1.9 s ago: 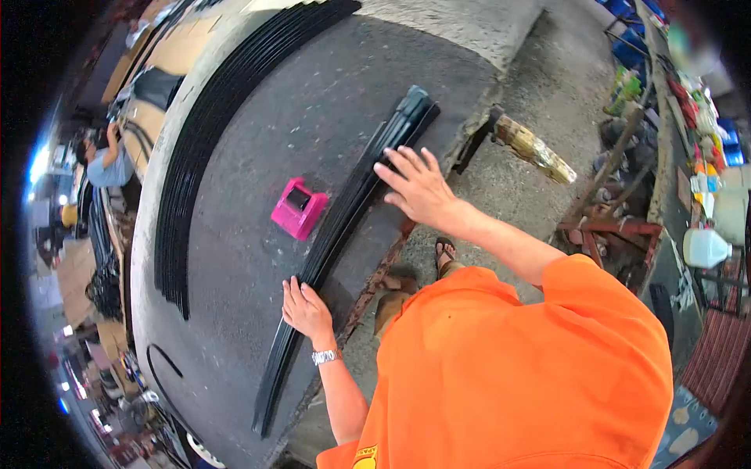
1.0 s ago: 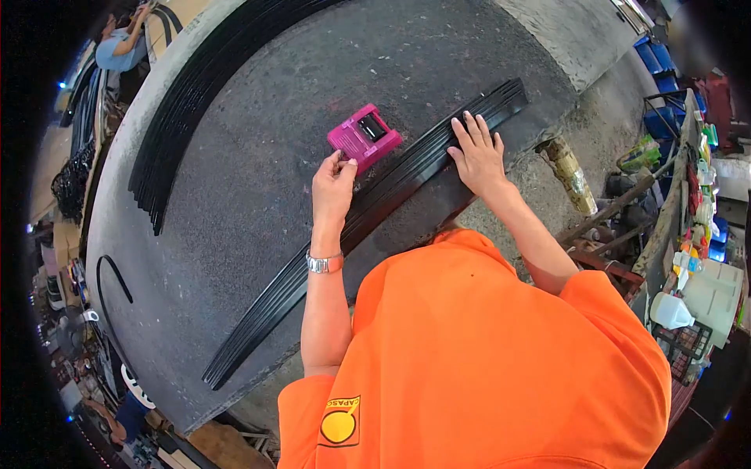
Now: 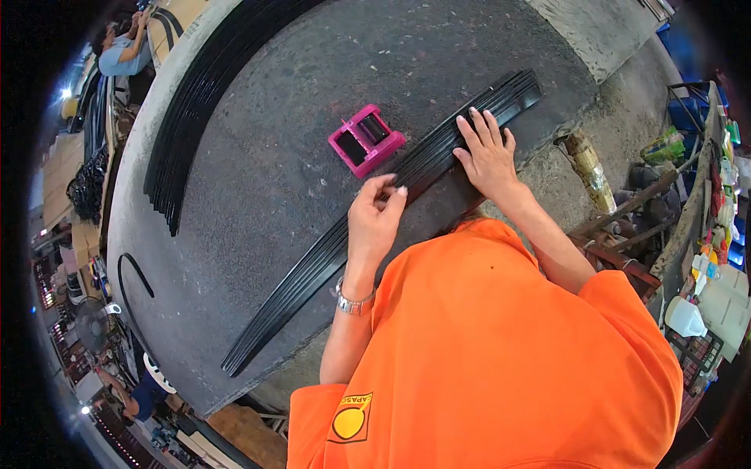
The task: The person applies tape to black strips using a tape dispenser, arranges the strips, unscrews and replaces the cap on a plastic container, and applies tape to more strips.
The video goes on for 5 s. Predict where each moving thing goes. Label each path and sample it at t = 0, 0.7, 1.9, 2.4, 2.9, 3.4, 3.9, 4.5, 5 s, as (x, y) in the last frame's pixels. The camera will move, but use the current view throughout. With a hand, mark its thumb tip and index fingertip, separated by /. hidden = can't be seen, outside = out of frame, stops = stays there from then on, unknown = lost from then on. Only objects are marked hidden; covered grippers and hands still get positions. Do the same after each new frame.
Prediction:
blue-grey plastic jug: hidden hidden (556, 441) (556, 441) (556, 441) (556, 441) (555, 441) (564, 428) (470, 365)
white screw cap: hidden hidden (567, 468) (567, 468) (567, 468) (567, 468) (567, 468) (588, 458) (534, 418)
left hand: (400, 191)/(390, 178) (359, 140)/(349, 144) (295, 226)/(284, 232) (539, 242)/(530, 229) (593, 335)/(602, 325) (566, 413)/(568, 409) (566, 459)/(573, 453) (580, 453)/(573, 448) (509, 412)/(498, 406)
right hand: (459, 150)/(461, 119) (450, 161)/(445, 140) (492, 206)/(499, 190) (589, 279)/(596, 275) (572, 357)/(579, 356) (529, 419)/(537, 420) (519, 428)/(527, 429) (516, 429)/(528, 429) (553, 401)/(565, 395)

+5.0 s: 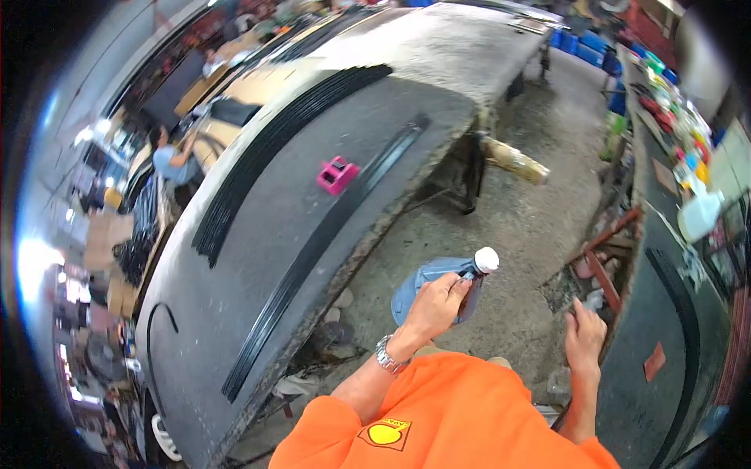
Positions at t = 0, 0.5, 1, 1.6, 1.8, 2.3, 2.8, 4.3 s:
blue-grey plastic jug: (434, 293) (372, 284) (375, 261) (346, 236) (346, 228) (339, 215) (346, 223) (344, 221)
white screw cap: (486, 259) (365, 214) (353, 181) (325, 161) (313, 157) (313, 138) (315, 147) (338, 134)
left hand: (466, 283)/(459, 293) (364, 250)/(366, 266) (354, 207)/(355, 225) (325, 176)/(329, 192) (315, 170)/(319, 186) (315, 159)/(322, 172) (316, 168)/(324, 181) (314, 162)/(319, 181)
right hand: (568, 322)/(574, 303) (365, 229)/(376, 215) (352, 196)/(360, 188) (325, 170)/(332, 169) (312, 164)/(322, 164) (325, 144)/(313, 143) (323, 154)/(317, 154) (343, 141)/(334, 135)

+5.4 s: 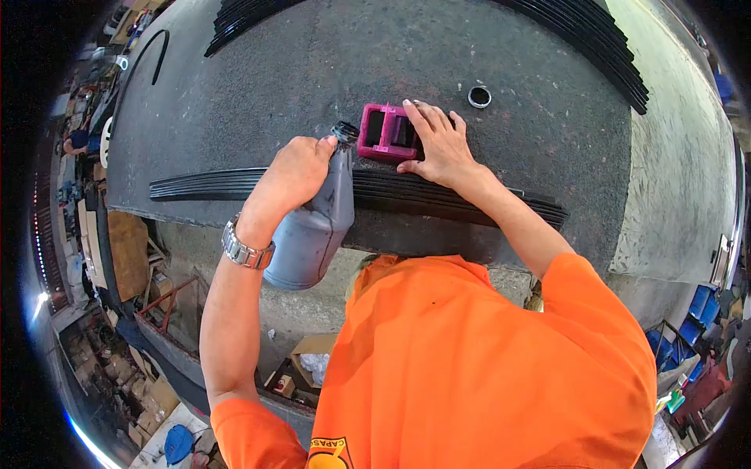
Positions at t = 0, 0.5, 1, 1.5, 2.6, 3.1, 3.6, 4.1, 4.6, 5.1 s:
blue-grey plastic jug: (313, 217) (309, 232) (296, 244) (303, 243) (308, 215) (310, 213) stops
left hand: (332, 142)/(324, 158) (306, 183)/(296, 212) (288, 217)/(283, 240) (291, 210)/(287, 237) (336, 142)/(323, 163) (340, 141)/(330, 154) (340, 143)/(332, 157) (344, 142)/(336, 157) stops
right hand: (401, 169)/(408, 104) (393, 168)/(386, 119) (328, 187)/(303, 156) (345, 178)/(327, 156) (618, 295)/(619, 295) (599, 285)/(596, 286) (637, 238)/(644, 232) (625, 197)/(632, 186) (608, 179)/(617, 163) (497, 119)/(515, 80)

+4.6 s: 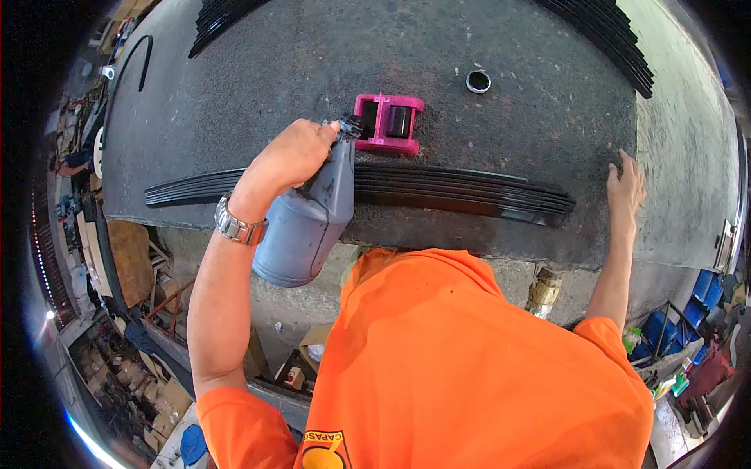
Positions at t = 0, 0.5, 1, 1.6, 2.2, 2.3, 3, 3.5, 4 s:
blue-grey plastic jug: (306, 213) (306, 214) (309, 214) (308, 215) (306, 210) (307, 211) (312, 208) (313, 217) (304, 263)
white screw cap: (478, 81) (478, 81) (478, 82) (482, 77) (442, 95) (427, 98) (355, 107) (312, 151) (228, 342)
left hand: (336, 137)/(328, 152) (336, 136)/(327, 151) (335, 133)/(329, 148) (338, 130)/(329, 150) (329, 139)/(322, 152) (326, 138)/(319, 153) (327, 130)/(315, 151) (296, 179)/(289, 197) (233, 348)/(249, 341)
right hand: (613, 165)/(623, 149) (496, 104)/(514, 63) (472, 97)/(481, 55) (478, 90)/(482, 53) (442, 112)/(441, 68) (427, 115)/(424, 70) (362, 123)/(344, 85) (338, 161)/(296, 137) (254, 329)/(213, 330)

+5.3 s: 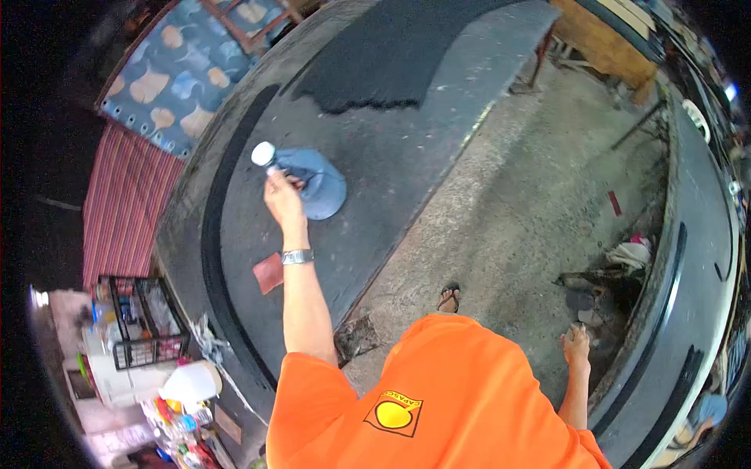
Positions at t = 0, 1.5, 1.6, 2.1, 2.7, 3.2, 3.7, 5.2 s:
blue-grey plastic jug: (310, 183) (479, 261) (555, 294) (600, 311) hidden hidden hidden hidden
left hand: (271, 167)/(287, 170) (274, 151)/(264, 135) (270, 146)/(264, 133) (270, 144)/(266, 128) (559, 286)/(569, 268) (609, 407)/(615, 404) (613, 421)/(614, 424) (592, 451)/(609, 457)
right hand: (563, 338)/(573, 325) (524, 452)/(512, 461) (529, 457)/(517, 468) (613, 372)/(616, 361) (593, 439)/(602, 437) (589, 454)/(593, 459) (572, 456)/(575, 460) outside

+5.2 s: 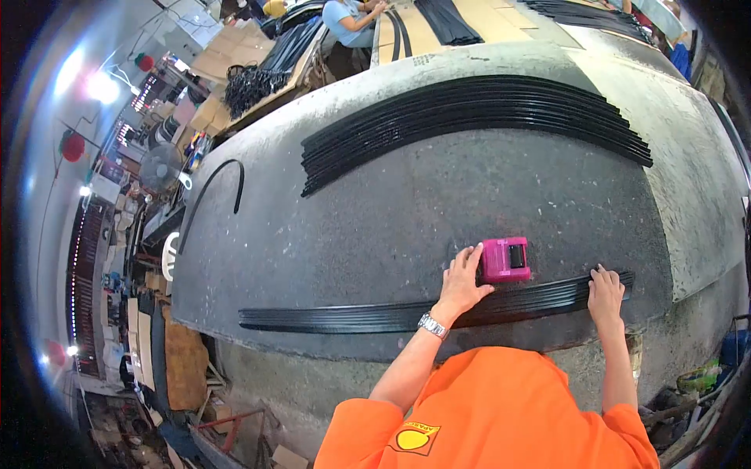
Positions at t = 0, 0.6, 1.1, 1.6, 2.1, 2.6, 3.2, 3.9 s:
single long black strip: hidden hidden hidden (378, 300) (358, 294) (381, 288) (419, 275) (501, 258)
left hand: (489, 290)/(479, 245) (498, 288)/(491, 233) (475, 293)/(468, 279) (435, 294)/(436, 294) (388, 305)/(392, 289) (398, 283)/(407, 271) (442, 271)/(453, 261) (493, 262)/(496, 254)
right hand: (593, 283)/(595, 272) (594, 282)/(595, 274) (594, 282)/(597, 275) (577, 287)/(580, 282) (456, 296)/(450, 287) (445, 275)/(446, 273) (487, 270)/(487, 268) (592, 252)/(591, 251)

